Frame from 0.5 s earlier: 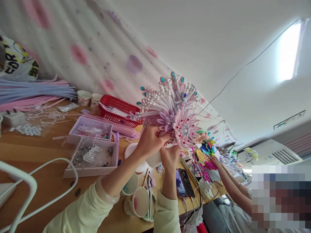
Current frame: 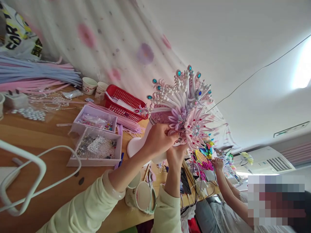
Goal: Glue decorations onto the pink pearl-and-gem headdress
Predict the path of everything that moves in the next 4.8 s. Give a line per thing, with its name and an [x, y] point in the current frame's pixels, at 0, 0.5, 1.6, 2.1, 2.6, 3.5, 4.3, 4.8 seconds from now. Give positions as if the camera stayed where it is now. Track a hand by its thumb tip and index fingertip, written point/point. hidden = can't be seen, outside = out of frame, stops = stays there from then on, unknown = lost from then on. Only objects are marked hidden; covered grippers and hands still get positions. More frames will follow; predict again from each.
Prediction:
round beaded ornament with pink stem: hidden hidden [155, 147] [169, 188] [180, 190] [174, 187] [171, 162] [171, 160]
left hand: [180, 134]/[177, 139] [178, 134]/[176, 139] [169, 148]/[166, 149] [184, 191]/[178, 190] [192, 191]/[181, 191] [188, 183]/[177, 182] [178, 126]/[174, 132] [169, 136]/[164, 146]
right hand: [166, 138]/[172, 132] [165, 138]/[169, 136] [165, 143]/[187, 139] [195, 180]/[188, 173] [206, 182]/[194, 179] [187, 169]/[185, 172] [191, 164]/[186, 164] [187, 164]/[184, 164]

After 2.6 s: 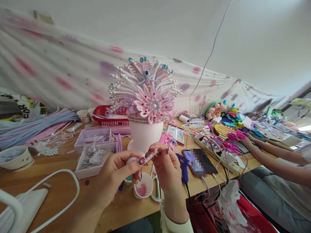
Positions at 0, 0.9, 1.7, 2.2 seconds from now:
round beaded ornament with pink stem: [135, 162] [137, 163] [153, 146] [152, 144]
left hand: [146, 160]/[144, 165] [140, 154]/[142, 159] [135, 112]/[139, 118] [132, 123]/[129, 134]
right hand: [164, 148]/[153, 149] [154, 145]/[152, 148] [167, 139]/[167, 142] [165, 141]/[165, 142]

